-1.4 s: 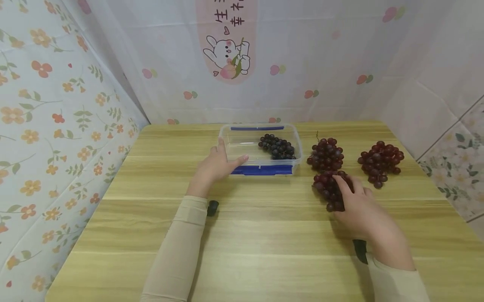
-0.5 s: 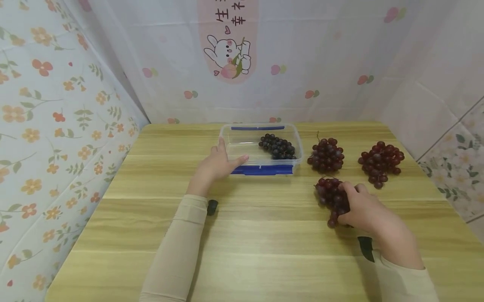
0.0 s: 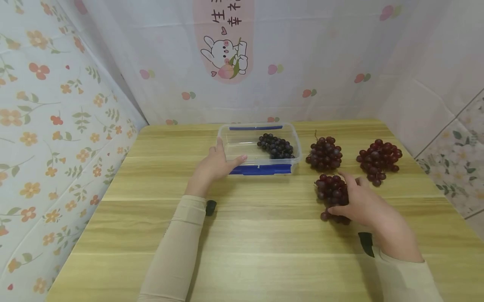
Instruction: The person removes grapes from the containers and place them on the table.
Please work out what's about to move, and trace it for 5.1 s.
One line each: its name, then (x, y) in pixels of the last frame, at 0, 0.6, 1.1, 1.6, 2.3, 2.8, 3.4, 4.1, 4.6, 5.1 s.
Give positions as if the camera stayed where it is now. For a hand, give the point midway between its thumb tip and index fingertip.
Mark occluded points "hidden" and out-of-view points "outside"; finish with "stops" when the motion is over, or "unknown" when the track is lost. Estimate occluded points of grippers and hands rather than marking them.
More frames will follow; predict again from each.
right hand: (337, 193) (329, 195) (328, 192) (314, 174) (276, 144) (263, 140) (268, 147) (271, 151) (268, 149) (264, 139)

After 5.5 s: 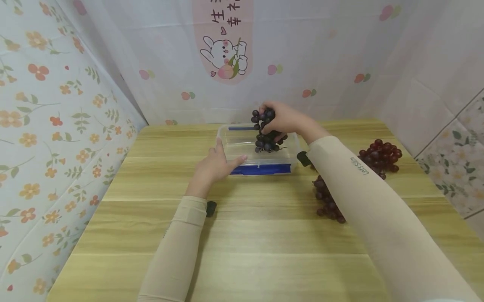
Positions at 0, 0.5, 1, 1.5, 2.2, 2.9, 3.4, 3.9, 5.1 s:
dark purple grape bunch: (268, 131) (270, 128) (272, 126) (274, 138) (281, 152) (301, 161) (328, 161) (359, 165) (407, 185)
right hand: (264, 124) (268, 121) (273, 118) (277, 128) (283, 142) (302, 152) (331, 153) (361, 158) (423, 179)

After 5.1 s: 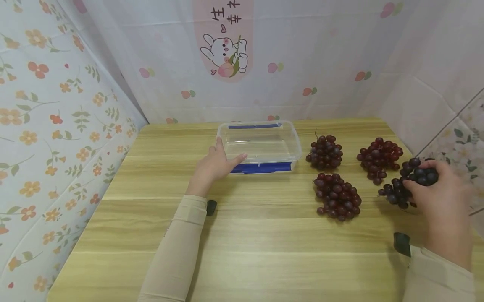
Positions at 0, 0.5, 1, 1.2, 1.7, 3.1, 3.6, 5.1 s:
dark purple grape bunch: (408, 183) (406, 194) (407, 200) (406, 200) (402, 205) (400, 200) (399, 197) (402, 199)
right hand: (425, 176) (421, 187) (419, 192) (415, 192) (400, 194) (400, 198) (397, 194) unknown

